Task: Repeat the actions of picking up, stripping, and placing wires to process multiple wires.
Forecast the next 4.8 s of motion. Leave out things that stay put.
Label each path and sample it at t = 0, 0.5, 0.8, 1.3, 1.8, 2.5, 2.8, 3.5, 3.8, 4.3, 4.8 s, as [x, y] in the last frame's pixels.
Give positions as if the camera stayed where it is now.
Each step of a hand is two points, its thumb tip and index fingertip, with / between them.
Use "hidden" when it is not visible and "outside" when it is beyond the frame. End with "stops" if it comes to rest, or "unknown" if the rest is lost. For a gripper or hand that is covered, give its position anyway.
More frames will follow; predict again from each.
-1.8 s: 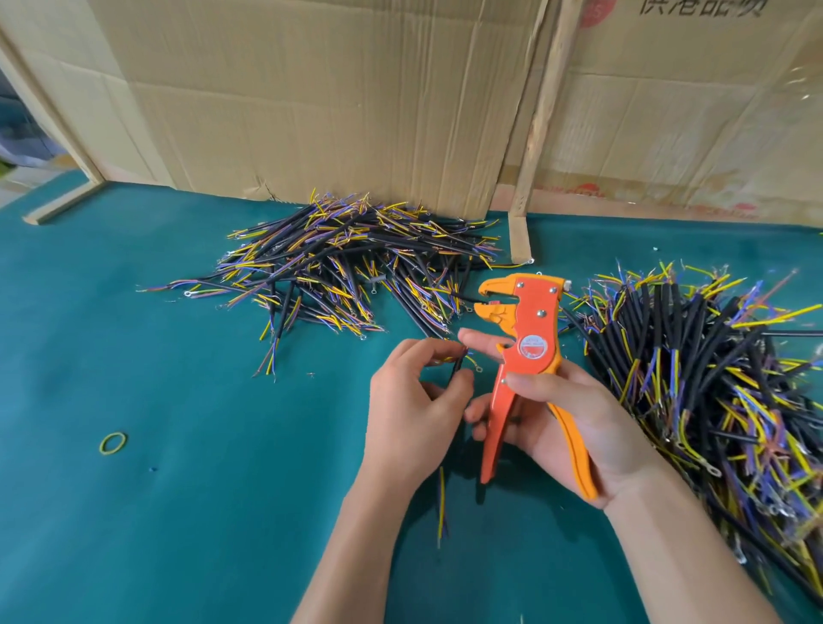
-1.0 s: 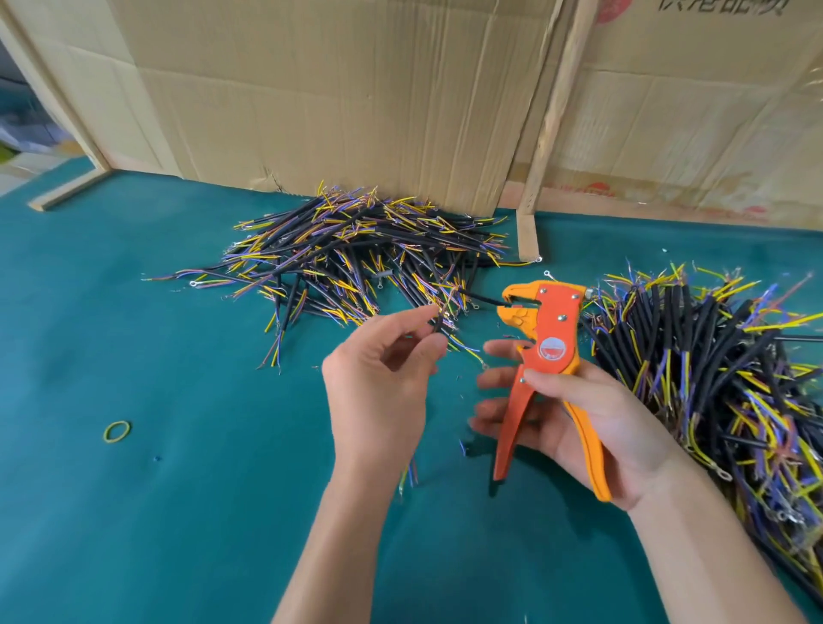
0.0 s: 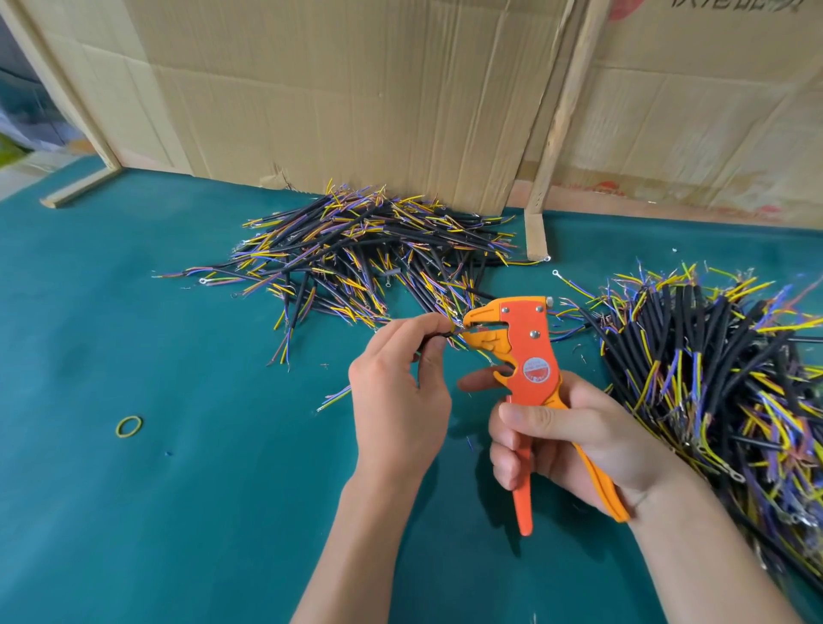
orange wire stripper: [535, 373] [534, 370] [530, 357] [547, 352] [509, 374] [512, 371] [518, 363] [514, 371] [510, 375] [522, 373] [532, 350]
black cable with colored leads: [418, 354] [417, 352] [415, 355] [408, 351] [412, 338] [417, 339] [416, 342] [406, 357] [410, 357] [416, 353] [420, 357]
left hand: [428, 342]/[446, 330] [426, 342]/[445, 332] [426, 343]/[445, 332] [416, 341]/[433, 329] [408, 339]/[427, 331] [416, 340]/[434, 330] [419, 341]/[435, 330] [423, 335]/[438, 332] [434, 340]/[436, 344] [432, 347]/[442, 341] [445, 339]/[453, 337]
right hand: [493, 414]/[459, 393] [489, 408]/[458, 396] [479, 391]/[456, 381] [524, 394]/[488, 363] [470, 423]/[449, 395] [462, 421]/[478, 418] [454, 409]/[504, 412] [478, 435]/[465, 399] [477, 439]/[465, 402] [476, 426]/[488, 422] [484, 401]/[482, 383]

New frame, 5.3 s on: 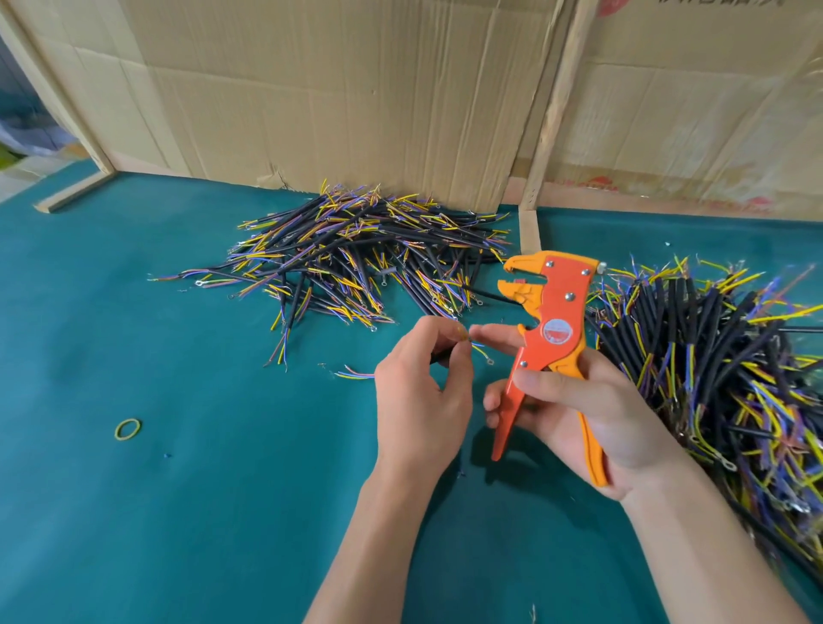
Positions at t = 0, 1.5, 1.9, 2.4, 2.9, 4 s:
orange wire stripper: [556, 335] [519, 363] [521, 359] [508, 358] [512, 358] [521, 349]
black cable with colored leads: [437, 356] [422, 358] [421, 357] [408, 360] stops
left hand: [458, 347]/[463, 344] [435, 332]/[442, 347] [436, 332]/[442, 343] [426, 328]/[437, 338] [427, 332]/[446, 333] [422, 330]/[435, 329]
right hand: [512, 376]/[480, 340] [486, 416]/[465, 400] [475, 403]/[498, 410] [452, 420]/[482, 406] [449, 424]/[487, 410] [473, 411]/[476, 387]

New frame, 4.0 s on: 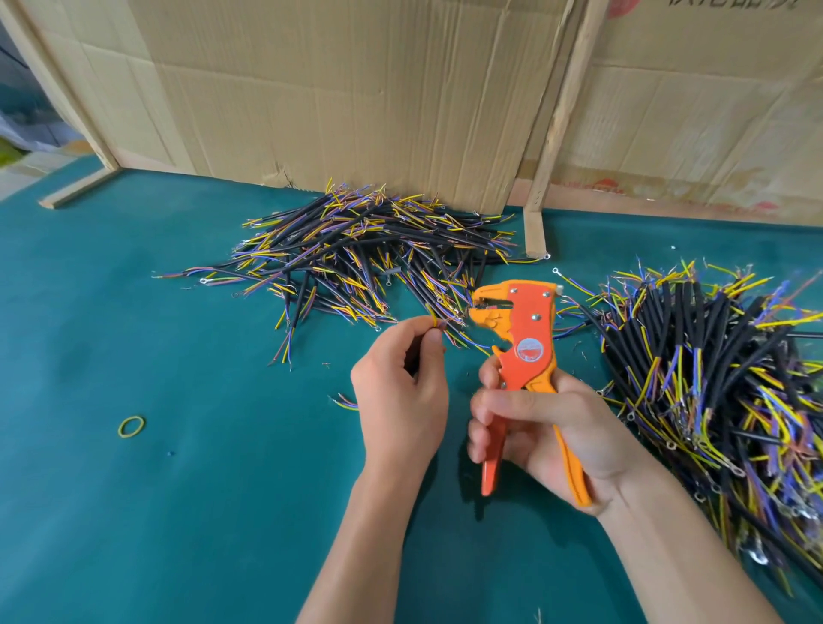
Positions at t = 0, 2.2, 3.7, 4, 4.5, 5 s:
orange wire stripper: [529, 352] [564, 342] [620, 319] [627, 319] [626, 318] [506, 374]
black cable with colored leads: [411, 363] [681, 323] stops
black cable with colored leads: hidden hidden [516, 357] [523, 355] [493, 343] [399, 302]
left hand: [428, 332]/[441, 331] [614, 229]/[589, 246] [501, 422]/[482, 435] [500, 435]/[495, 437] [442, 392]/[445, 403] [364, 216]/[371, 229]
right hand: [480, 414]/[482, 390] [517, 362]/[502, 364] [579, 345]/[528, 304] [583, 341]/[534, 294] [580, 338]/[540, 295] [481, 422]/[426, 380]

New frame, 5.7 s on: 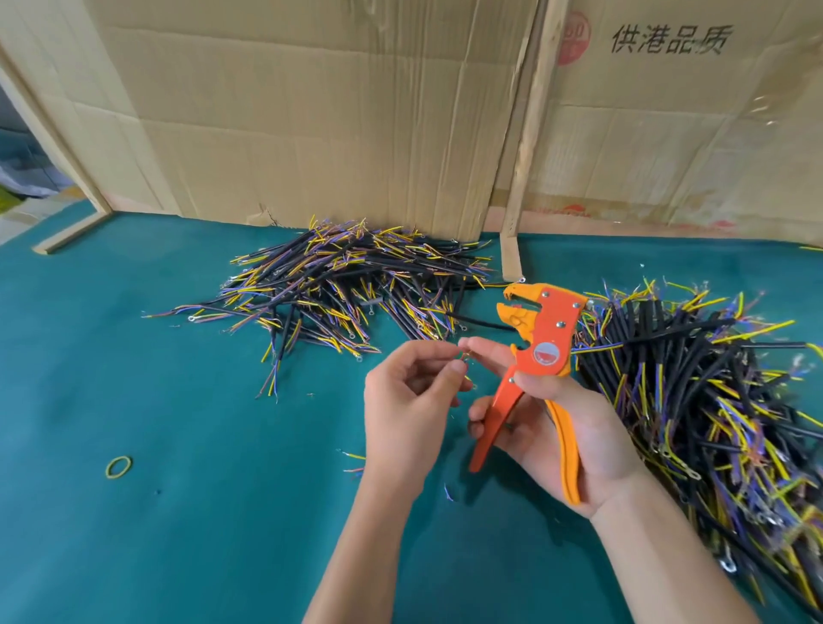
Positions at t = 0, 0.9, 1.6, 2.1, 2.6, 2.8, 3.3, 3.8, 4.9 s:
orange wire stripper: [545, 356] [526, 370] [532, 367] [535, 364] [503, 381] [505, 373] [477, 390] [488, 386] [484, 392]
black cable with colored leads: [431, 386] [432, 389] [436, 388] [421, 386] [387, 387] [385, 386] [395, 386] [405, 386] [410, 385]
left hand: [455, 368]/[460, 355] [448, 395]/[459, 372] [446, 387]/[463, 358] [449, 383]/[451, 374] [415, 362]/[414, 360] [411, 359]/[413, 359] [411, 363]/[416, 362] [414, 367]/[423, 359] [410, 373]/[424, 366]
right hand: [512, 383]/[464, 347] [490, 402]/[456, 367] [495, 395]/[458, 371] [498, 390]/[458, 367] [477, 398]/[454, 398] [483, 370]/[449, 364] [449, 454]/[437, 435] [452, 446]/[461, 434] [455, 462]/[454, 440]

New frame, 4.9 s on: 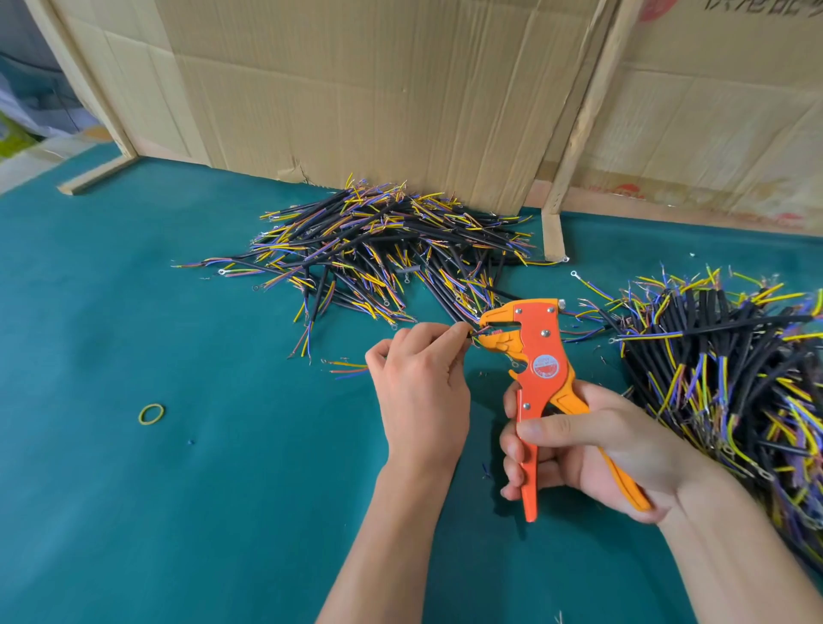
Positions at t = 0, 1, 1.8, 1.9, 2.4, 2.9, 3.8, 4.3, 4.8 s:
orange wire stripper: [545, 369] [546, 363] [544, 365] [543, 363] [587, 345] [549, 363] [552, 356] [574, 350] [568, 349]
black cable with colored leads: [453, 356] [446, 361] [443, 363] [440, 362] [440, 367] [443, 367] [443, 363] [507, 312] hidden
left hand: [453, 345]/[470, 338] [457, 338]/[464, 327] [455, 339]/[462, 326] [456, 337]/[462, 326] [458, 330]/[461, 323] [459, 333]/[464, 329] [457, 335]/[463, 337] [506, 298]/[521, 275] [575, 252]/[566, 254]
right hand: [512, 438]/[506, 416] [497, 421]/[520, 418] [493, 427]/[522, 423] [488, 419]/[530, 417] [545, 403]/[532, 380] [513, 427]/[500, 404] [499, 400]/[542, 411] [537, 387]/[515, 382] [531, 377]/[508, 367]

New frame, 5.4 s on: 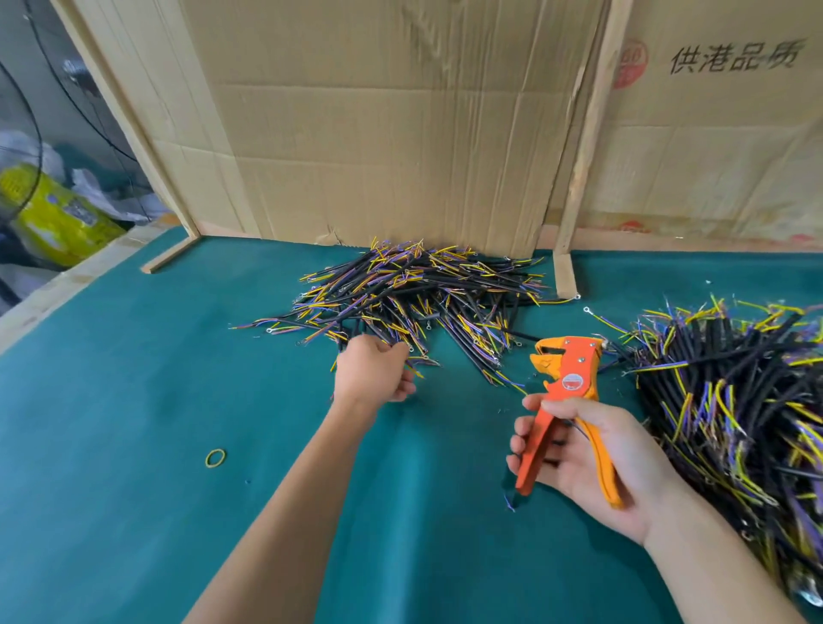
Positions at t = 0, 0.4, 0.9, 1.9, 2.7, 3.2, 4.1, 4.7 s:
orange wire stripper: [571, 385] [597, 367] [653, 353] [530, 396] [606, 363] [603, 364] [581, 389] [589, 392]
black cable with colored leads: [392, 347] [505, 403] [517, 399] [473, 338] [507, 387] [493, 381] stops
left hand: [399, 351]/[398, 368] [496, 448]/[494, 453] [476, 451]/[484, 456] [477, 317]/[487, 312] [527, 376]/[534, 372] [513, 363]/[512, 364] [508, 363]/[509, 365] [513, 370]/[513, 370]
right hand: [540, 412]/[517, 404] [564, 401]/[516, 371] [609, 374]/[560, 340] [506, 431]/[464, 414] [564, 394]/[538, 351] [566, 396]/[538, 363] [549, 434]/[533, 427] [555, 433]/[560, 437]

